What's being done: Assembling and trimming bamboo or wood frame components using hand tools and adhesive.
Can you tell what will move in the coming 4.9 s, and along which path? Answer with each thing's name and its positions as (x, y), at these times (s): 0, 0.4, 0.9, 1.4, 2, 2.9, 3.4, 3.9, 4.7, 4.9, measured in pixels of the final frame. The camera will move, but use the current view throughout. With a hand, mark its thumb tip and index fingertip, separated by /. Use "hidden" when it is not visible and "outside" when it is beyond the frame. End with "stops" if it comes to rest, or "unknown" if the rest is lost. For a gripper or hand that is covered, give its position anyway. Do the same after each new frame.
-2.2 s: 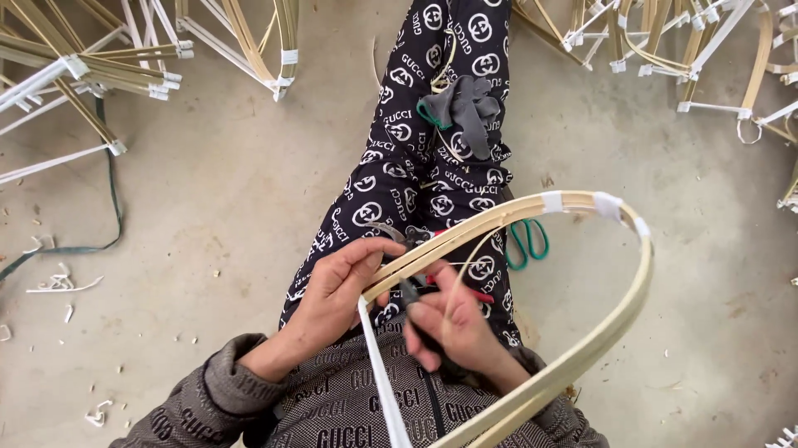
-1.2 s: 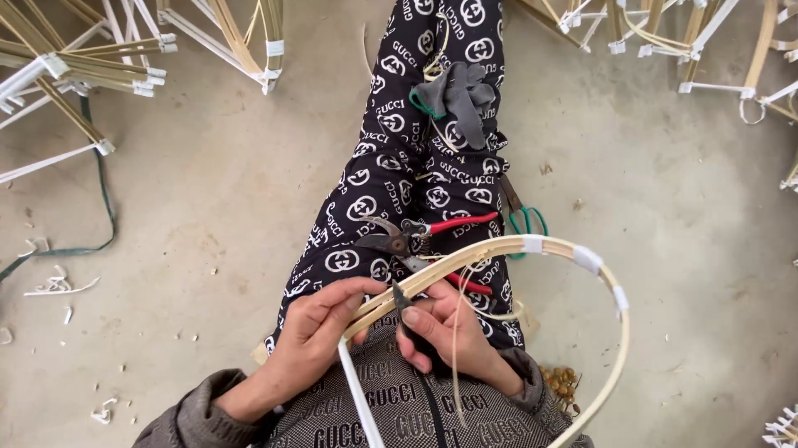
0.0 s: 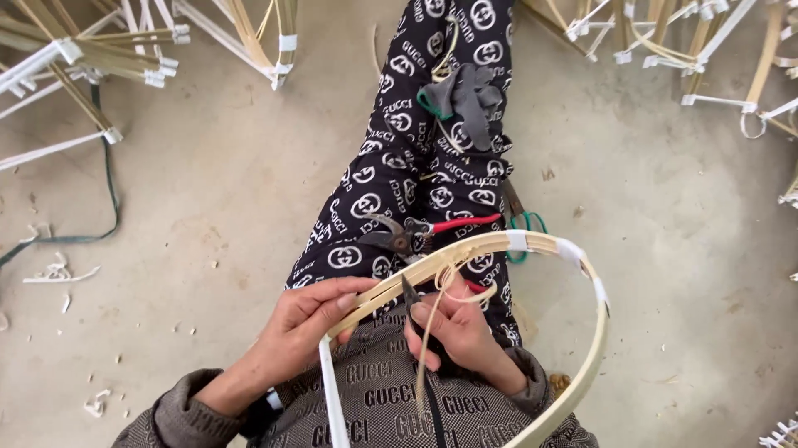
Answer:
U-shaped bamboo frame with white crossbar: (468, 324) (443, 339) (378, 317) (393, 331) (357, 307) (355, 295) (368, 318) (384, 310) (342, 254) (408, 277)
knife with wooden handle: (430, 339) (436, 332) (385, 338) (377, 321) (369, 301) (435, 327) (430, 340) (428, 354) (408, 331) (413, 331)
left hand: (350, 299)/(379, 285) (327, 320)/(354, 303) (362, 287)/(377, 271) (344, 323)/(354, 295) (343, 321)/(352, 291) (383, 267)/(392, 268) (369, 279)/(386, 257) (385, 283)/(397, 239) (208, 197)/(215, 169) (110, 167)/outside
right hand: (421, 308)/(415, 273) (430, 298)/(420, 278) (401, 308)/(400, 286) (409, 303)/(392, 282) (419, 308)/(431, 256) (454, 264)/(424, 225) (434, 278)/(414, 287) (423, 286)/(410, 266) (423, 269)/(404, 258) (439, 261)/(425, 277)

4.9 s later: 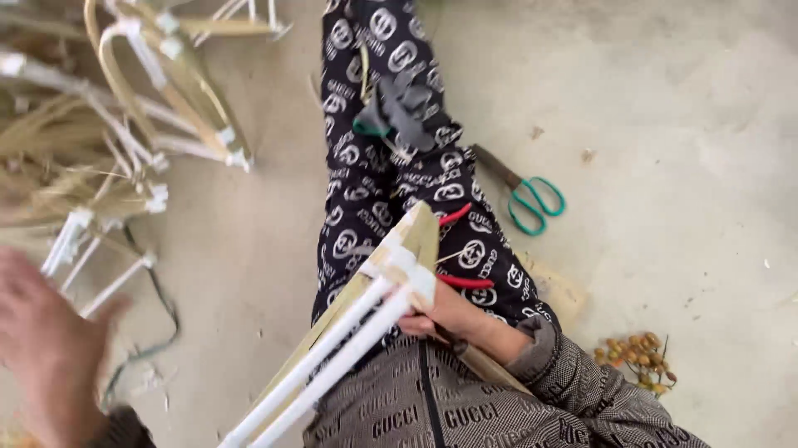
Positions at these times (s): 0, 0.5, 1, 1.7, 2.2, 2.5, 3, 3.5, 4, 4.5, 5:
U-shaped bamboo frame with white crossbar: (362, 311) (332, 168) (339, 199) (317, 195) (330, 155) (340, 149) outside outside outside hidden hidden
U-shaped bamboo frame with white crossbar: hidden (152, 109) (152, 109) (152, 109) (152, 109) (152, 109) (152, 109) (114, 119) (69, 145) (330, 179) (285, 192)
knife with wooden handle: (455, 346) (451, 333) (456, 271) (409, 314) stops
left hand: (126, 301)/(7, 258) (282, 274)/(301, 245) (286, 314)/(302, 282) (303, 315)/(272, 263) unknown
right hand: (396, 285)/(389, 303) (393, 284)/(362, 261) (398, 208)/(371, 188) (347, 169)/(350, 145) (372, 186)/(369, 175) (373, 200)/(371, 195) (485, 33)/(469, 37) (388, 159)/(374, 145) (362, 175)/(346, 167) (333, 145)/(319, 122) (333, 155)/(331, 123)

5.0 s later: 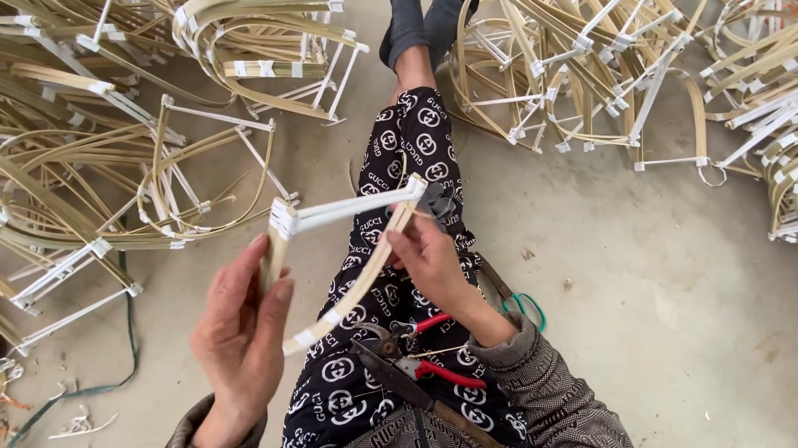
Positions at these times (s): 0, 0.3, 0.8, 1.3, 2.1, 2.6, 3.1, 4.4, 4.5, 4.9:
U-shaped bamboo frame with white crossbar: (339, 255) (312, 252) (200, 272) (219, 372) (336, 268) (372, 306) (352, 336) (365, 403) stops
red-handled pruning shears: (409, 352) (409, 352) (409, 352) (409, 352) (409, 352) (409, 352) (409, 352) (420, 332) (421, 332) (412, 320)
left hand: (290, 293)/(261, 246) (268, 291)/(242, 251) (114, 273)/(114, 251) (286, 279)/(298, 257) (238, 263)/(232, 224) (325, 371)/(309, 304) (345, 264)/(359, 233) (370, 333)/(387, 316) (375, 336)/(391, 319) (367, 329)/(385, 312)
right hand: (393, 234)/(392, 209) (390, 217)/(422, 153) (369, 318)/(365, 320) (363, 296)/(352, 266) (435, 279)/(402, 253) (403, 271)/(390, 267) (400, 290)/(385, 280) (434, 354)/(408, 296) (433, 353)/(409, 296) (419, 323)/(412, 298)

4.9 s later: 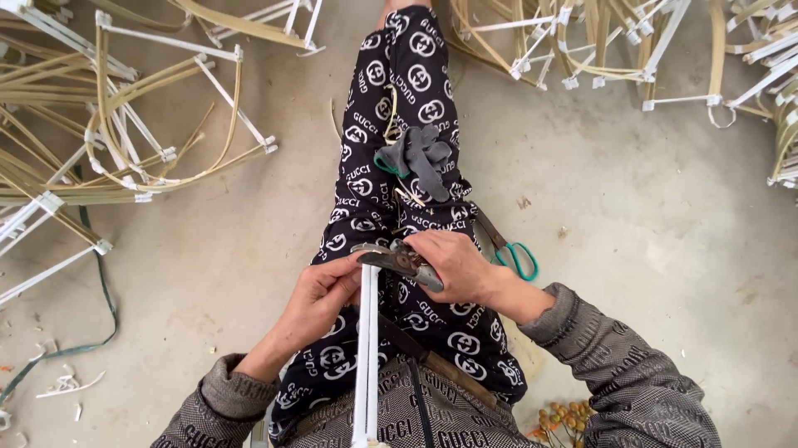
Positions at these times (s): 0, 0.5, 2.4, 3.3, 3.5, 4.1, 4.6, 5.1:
U-shaped bamboo frame with white crossbar: (367, 348) (306, 248) hidden hidden hidden hidden hidden hidden
U-shaped bamboo frame with white crossbar: (165, 100) (165, 100) (386, 151) (316, 135) (318, 187) (258, 284) (339, 314) (308, 261)
red-handled pruning shears: (409, 264) (400, 260) (400, 260) (400, 260) (400, 260) (390, 266) (507, 184) (447, 206)
left hand: (362, 273)/(381, 256) (225, 197)/(222, 168) (331, 230)/(341, 214) (221, 150)/(193, 86) (232, 149)/(224, 101) (285, 189)/(284, 153) (342, 245)/(362, 225) (241, 175)/(242, 147)
right hand: (417, 267)/(410, 241) (367, 297)/(353, 250) (425, 172)/(418, 141) (411, 240)/(420, 199) (379, 303)/(392, 275) (405, 301)/(385, 234) (470, 207)/(473, 152) (430, 240)/(425, 191)

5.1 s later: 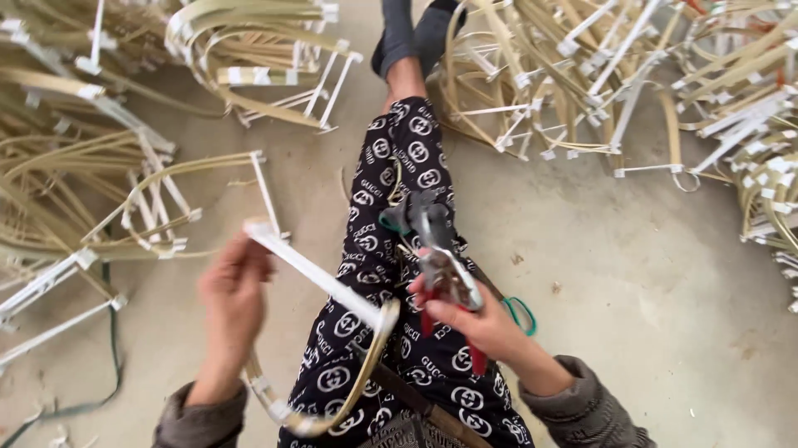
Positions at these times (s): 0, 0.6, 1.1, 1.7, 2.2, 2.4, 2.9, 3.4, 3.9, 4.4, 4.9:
U-shaped bamboo frame with white crossbar: (318, 330) (410, 370) (402, 378) (389, 384) (381, 402) (366, 399) (350, 264) (347, 292) (539, 36) (584, 143) (584, 143)
U-shaped bamboo frame with white crossbar: (206, 203) (206, 203) (206, 203) (206, 203) (206, 203) (206, 203) (206, 203) (206, 203) (206, 203) (219, 236) (249, 239)
red-handled pruning shears: (446, 274) (419, 279) (427, 289) (425, 311) (419, 317) (416, 293) (393, 318) (393, 318) (393, 318) (393, 318) (391, 311)
left hand: (260, 251)/(262, 227) (398, 299)/(406, 279) (380, 299)/(392, 280) (376, 313)/(392, 291) (375, 321)/(392, 304) (360, 320)/(375, 302) (256, 246)/(266, 216) (267, 260)/(276, 223) (245, 230)/(223, 203) (271, 268)/(278, 266) (140, 240)/(145, 211)
right hand: (432, 306)/(426, 260) (394, 312)/(394, 257) (447, 296)/(432, 246) (436, 328)/(424, 269) (424, 330)/(416, 293) (415, 300)/(421, 286) (425, 311)/(415, 277) (413, 370)/(405, 327) (623, 133)/(591, 115) (407, 314)/(396, 288) (402, 343)/(387, 279)

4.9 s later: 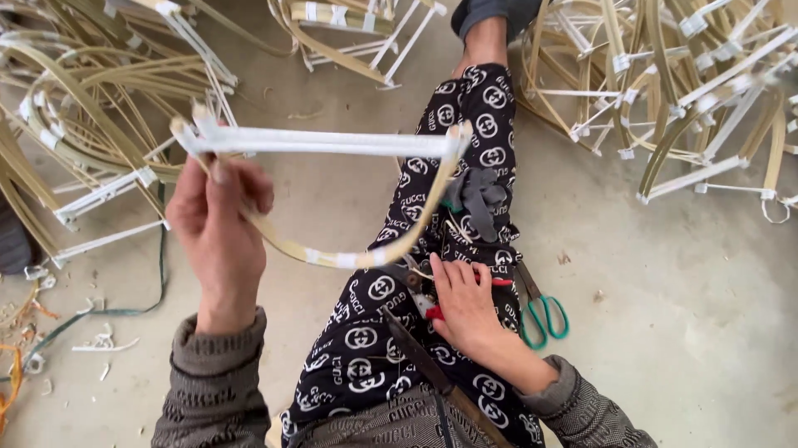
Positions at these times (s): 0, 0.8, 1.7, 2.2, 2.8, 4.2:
U-shaped bamboo frame with white crossbar: (324, 187) (426, 353) (447, 356) (444, 362) (491, 284) (436, 337)
red-handled pruning shears: (434, 289) (609, 289) (467, 309) (458, 295) (498, 248) (451, 255)
left hand: (220, 165)/(229, 136) (418, 296)/(437, 279) (425, 297)/(443, 279) (420, 294)/(438, 278) (371, 322)/(394, 258) (425, 309)/(435, 310)
right hand: (437, 323)/(437, 256) (522, 282)/(539, 241) (481, 332)/(482, 266) (465, 302)/(464, 272) (470, 256)/(469, 244) (464, 302)/(456, 285)

